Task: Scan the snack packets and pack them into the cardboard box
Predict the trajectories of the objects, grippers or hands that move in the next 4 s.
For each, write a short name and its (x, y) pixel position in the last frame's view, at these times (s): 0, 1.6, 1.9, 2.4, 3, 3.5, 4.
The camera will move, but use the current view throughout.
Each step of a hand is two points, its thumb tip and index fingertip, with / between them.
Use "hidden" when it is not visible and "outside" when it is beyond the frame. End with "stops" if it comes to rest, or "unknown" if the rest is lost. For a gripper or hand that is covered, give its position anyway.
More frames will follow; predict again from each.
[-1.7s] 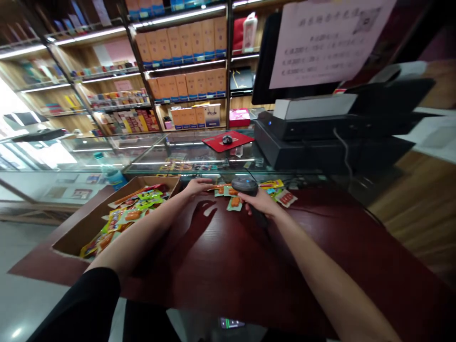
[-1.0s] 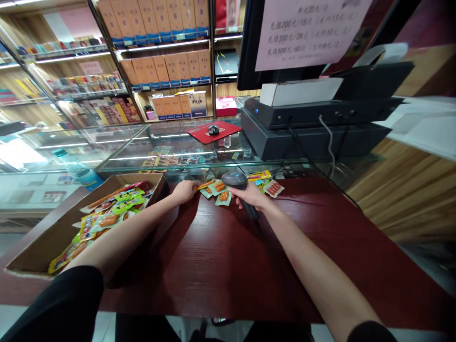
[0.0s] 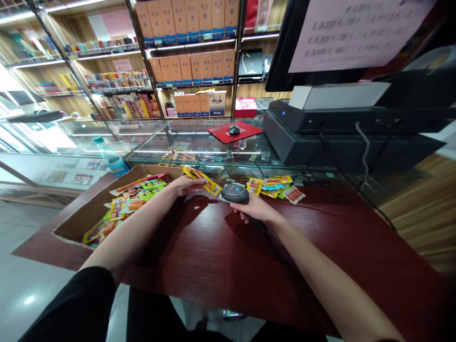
gray handheld barcode scanner: (237, 196) (229, 201) (230, 200) (257, 186) (262, 184) (232, 182) (229, 190)
long yellow snack packet: (202, 181) hidden (136, 185) stops
small green sausage packet: (231, 190) (231, 190) (231, 190) (231, 190) (234, 196) (205, 185) (198, 189)
right hand: (229, 205)/(234, 208) (218, 211)/(227, 213) (219, 211)/(227, 212) (245, 191)/(249, 196) (251, 189)/(255, 194) (221, 192)/(227, 198) (219, 198)/(225, 202)

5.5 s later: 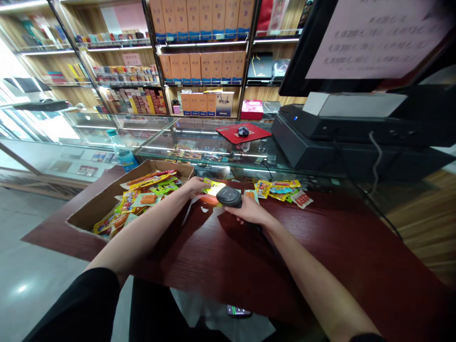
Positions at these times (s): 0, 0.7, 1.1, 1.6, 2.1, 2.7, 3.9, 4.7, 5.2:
gray handheld barcode scanner: (232, 199) (229, 197) (239, 192) (259, 191) (257, 193) (254, 195) (251, 196) (281, 193) (280, 192)
small green sausage packet: hidden hidden hidden (237, 197) (236, 200) (232, 186) (168, 169) hidden hidden
small green sausage packet: (233, 200) (233, 200) (233, 200) (233, 200) (233, 200) (233, 200) (233, 200) (233, 200) (252, 199)
right hand: (225, 209)/(228, 205) (220, 208)/(228, 211) (230, 200)/(236, 206) (249, 197)/(252, 200) (248, 200)/(250, 203) (245, 202)/(246, 203) (240, 205)/(246, 210) (269, 197)/(271, 202) (268, 198)/(271, 203)

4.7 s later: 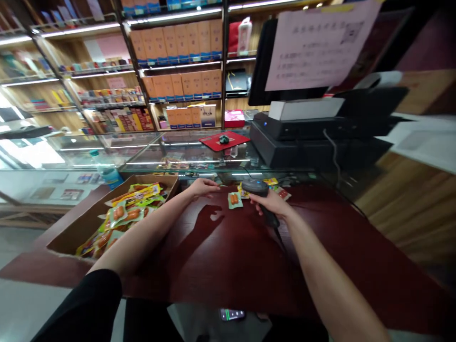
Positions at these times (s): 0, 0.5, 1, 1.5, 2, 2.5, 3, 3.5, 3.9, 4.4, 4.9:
gray handheld barcode scanner: (257, 191) (257, 191) (245, 195) (228, 207) (229, 205) (215, 206) (249, 203) (303, 210) (279, 213) (231, 208) (230, 208)
small green sausage packet: (235, 199) (238, 200) (210, 194) (199, 200) (199, 200) (125, 192) hidden hidden hidden hidden hidden
small yellow snack packet: (242, 190) (242, 190) (242, 190) (242, 190) (242, 190) (242, 190) (242, 190) (246, 190) (229, 197) (203, 196) (202, 197)
left hand: (221, 190)/(218, 187) (238, 210)/(238, 196) (208, 194)/(205, 192) (199, 200)/(195, 196) (198, 200)/(194, 195) (118, 179)/(117, 175) (189, 187)/(187, 182) (247, 195)/(254, 185) (230, 197)/(228, 189) (203, 195)/(194, 188) (203, 197)/(194, 189)
right hand: (246, 196)/(251, 201) (246, 197)/(251, 201) (237, 202)/(242, 208) (221, 219)/(228, 220) (222, 217)/(229, 220) (207, 217)/(216, 222) (240, 214)/(247, 220) (293, 216)/(297, 225) (268, 222)/(275, 229) (217, 216)/(226, 222) (215, 217)/(224, 220)

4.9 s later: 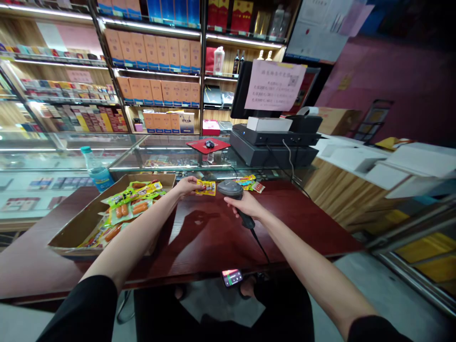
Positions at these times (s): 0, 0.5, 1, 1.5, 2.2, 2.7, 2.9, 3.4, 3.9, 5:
gray handheld barcode scanner: (232, 192) (209, 195) (209, 191) (268, 194) (281, 196) (244, 202) (235, 203) (231, 205) (228, 205) (227, 196)
small yellow snack packet: (206, 188) (155, 181) (150, 189) hidden hidden hidden hidden hidden hidden hidden
long yellow snack packet: (247, 179) (247, 179) (247, 179) (247, 179) (241, 183) (215, 204) (206, 205) (201, 203) (200, 195) (192, 181)
small yellow snack packet: hidden hidden hidden hidden hidden (232, 204) (216, 215) stops
small blue snack packet: (245, 183) (245, 183) (245, 183) (245, 183) (234, 193) (219, 207) (229, 206) stops
small lime green snack packet: (247, 187) (247, 187) (247, 187) (251, 186) (259, 185) (239, 214) stops
left hand: (208, 187)/(197, 183) (155, 180)/(145, 177) (154, 177)/(147, 176) (234, 185)/(230, 184) (252, 189)/(252, 183) (212, 205)/(215, 200) (192, 209)/(202, 200) (192, 200)/(196, 197) (201, 205)/(198, 201) (196, 179)/(195, 180)
right hand: (222, 199)/(228, 203) (199, 203)/(206, 207) (201, 200)/(207, 205) (259, 198)/(263, 204) (272, 198)/(273, 204) (236, 206)/(237, 209) (226, 208)/(228, 211) (222, 210)/(223, 211) (219, 210)/(223, 214) (216, 202)/(220, 207)

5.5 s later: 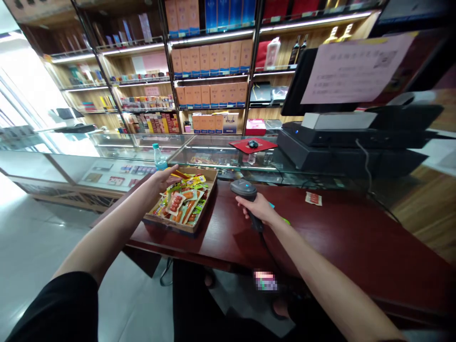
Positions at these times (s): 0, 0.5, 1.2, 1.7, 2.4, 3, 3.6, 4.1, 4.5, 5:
gray handheld barcode scanner: (246, 192) (278, 195) (295, 210) (278, 201) (275, 201) (253, 196) (312, 210) (325, 220) (301, 217) (276, 212)
small yellow snack packet: (258, 207) (258, 207) (267, 214) (247, 188) (242, 184) (196, 180) hidden hidden hidden hidden
small blue snack packet: (271, 204) (271, 204) (271, 204) (271, 204) (271, 204) (271, 204) (271, 204) (274, 207) (259, 199) (243, 198)
left hand: (179, 163)/(178, 168) (237, 182)/(230, 172) (261, 217)/(253, 207) (245, 190)/(241, 186) (246, 186)/(242, 182) (195, 171)/(191, 167) (264, 197)/(262, 192) (265, 209)/(270, 205) (257, 200)/(252, 196) (246, 201)/(239, 193)
right hand: (236, 198)/(240, 205) (264, 200)/(271, 210) (282, 215)/(285, 221) (268, 208)/(268, 211) (263, 209)/(266, 213) (243, 205)/(249, 210) (298, 216)/(304, 223) (310, 224)/(315, 232) (290, 224)/(293, 230) (266, 221)/(271, 223)

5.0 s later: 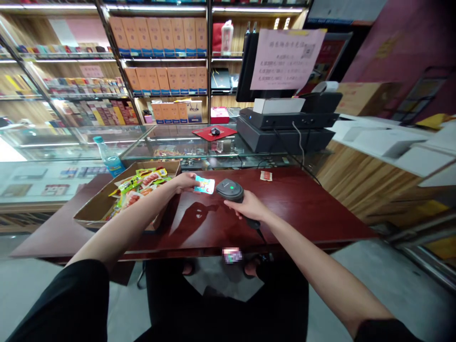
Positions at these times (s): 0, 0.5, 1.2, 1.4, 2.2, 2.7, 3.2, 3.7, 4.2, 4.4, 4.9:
gray handheld barcode scanner: (232, 193) (213, 188) (217, 187) (243, 189) (268, 202) (249, 202) (226, 194) (199, 192) (247, 186) (275, 185) (308, 183)
small blue snack packet: (204, 185) (168, 171) (124, 201) (111, 210) (111, 210) (111, 210) (111, 210) (111, 210) (111, 210) (111, 210) hidden
small lime green snack packet: (236, 199) (236, 199) (236, 199) (236, 199) (238, 200) (225, 187) (197, 177) (143, 178) hidden hidden hidden
left hand: (207, 187)/(200, 181) (169, 171)/(163, 169) (177, 170)/(171, 168) (212, 177)/(206, 175) (236, 199)/(234, 196) (223, 187)/(218, 184) (195, 177)/(188, 174) (140, 165)/(134, 164) (207, 168)/(202, 166) (240, 168)/(235, 167) (276, 185)/(274, 175)
right hand: (224, 202)/(230, 203) (205, 198)/(212, 200) (209, 198)/(216, 199) (235, 197)/(239, 199) (259, 209)/(263, 214) (242, 211)/(246, 214) (219, 205)/(225, 204) (193, 204)/(201, 203) (240, 195)/(246, 197) (267, 191)/(273, 196) (300, 186)/(305, 194)

